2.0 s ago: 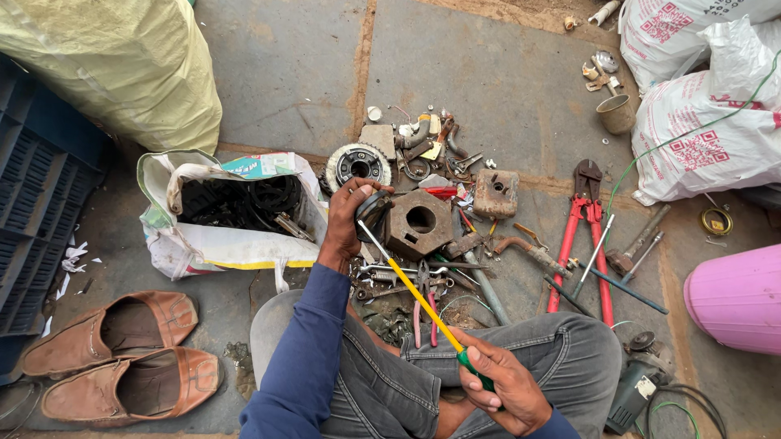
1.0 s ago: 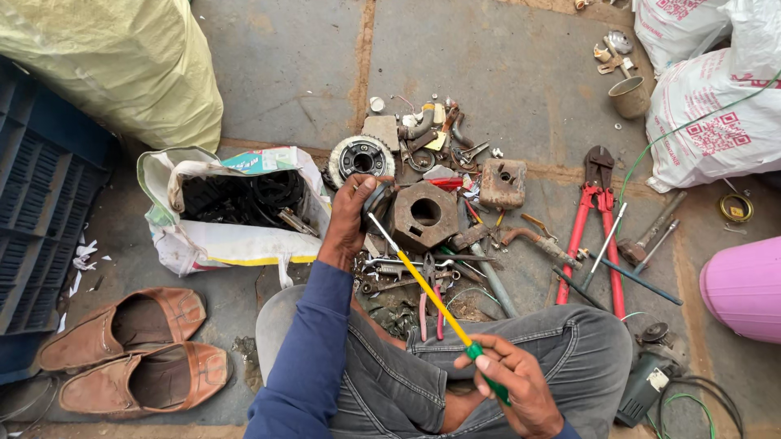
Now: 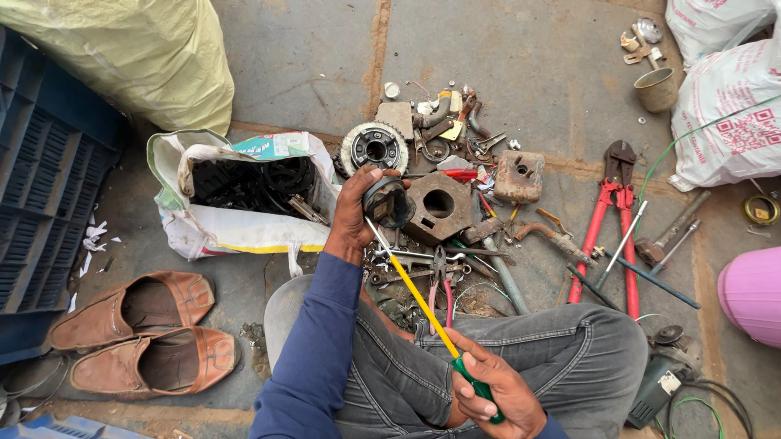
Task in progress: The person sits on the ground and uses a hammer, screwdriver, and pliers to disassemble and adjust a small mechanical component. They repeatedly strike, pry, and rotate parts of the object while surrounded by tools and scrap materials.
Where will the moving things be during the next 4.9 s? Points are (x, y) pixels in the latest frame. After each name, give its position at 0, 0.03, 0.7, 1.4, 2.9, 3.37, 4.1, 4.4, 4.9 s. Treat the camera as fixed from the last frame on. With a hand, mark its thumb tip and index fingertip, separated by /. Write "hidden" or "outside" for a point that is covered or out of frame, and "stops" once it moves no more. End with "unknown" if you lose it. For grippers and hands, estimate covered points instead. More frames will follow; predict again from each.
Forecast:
round brass and black mechanical component: (387, 202) (387, 203) (377, 203) (378, 203) (396, 187) (399, 189) (402, 200) (405, 199) (415, 198)
yellow screwdriver with green handle: (433, 320) (432, 319) (413, 301) (420, 307) (484, 280) (476, 247) stops
pink-handled pliers: (441, 288) (441, 288) (441, 288) (441, 288) (441, 288) (441, 288) (440, 287) (451, 286) (463, 284)
left hand: (376, 171)/(385, 172) (376, 171)/(384, 172) (364, 175)/(372, 175) (360, 175)/(367, 176) (374, 167)/(400, 165) (373, 168)/(398, 165) (386, 175)/(408, 177) (391, 169)/(396, 178) (432, 214)/(414, 176)
right hand: (469, 356)/(444, 333) (467, 356)/(443, 333) (444, 366)/(432, 338) (444, 369)/(428, 342) (514, 339)/(514, 316) (470, 285)/(484, 275) (427, 286)/(446, 283) (443, 287)/(440, 278) (459, 320)/(456, 295)

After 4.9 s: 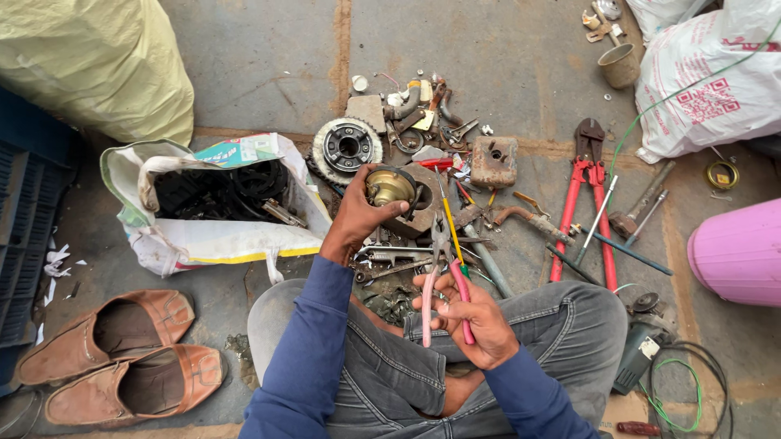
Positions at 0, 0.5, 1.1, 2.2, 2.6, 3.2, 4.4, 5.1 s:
round brass and black mechanical component: (390, 191) (401, 192) (405, 191) (402, 190) (405, 192) (400, 190) (405, 194) (409, 197)
pink-handled pliers: (443, 273) (422, 256) (415, 257) (406, 262) (409, 266) (414, 260) (448, 262) (456, 260)
left hand: (408, 206)/(387, 169) (417, 207)/(394, 174) (432, 211)/(398, 175) (432, 211)/(398, 172) (434, 214)/(399, 175) (430, 204)/(394, 172) (424, 213)/(393, 160) (423, 215)/(409, 165)
right hand: (443, 309)/(438, 284) (431, 300)/(429, 273) (422, 302)/(423, 276) (418, 293)/(389, 259) (424, 284)/(378, 256) (414, 273)/(389, 266) (442, 276)/(425, 259) (450, 284)/(437, 264)

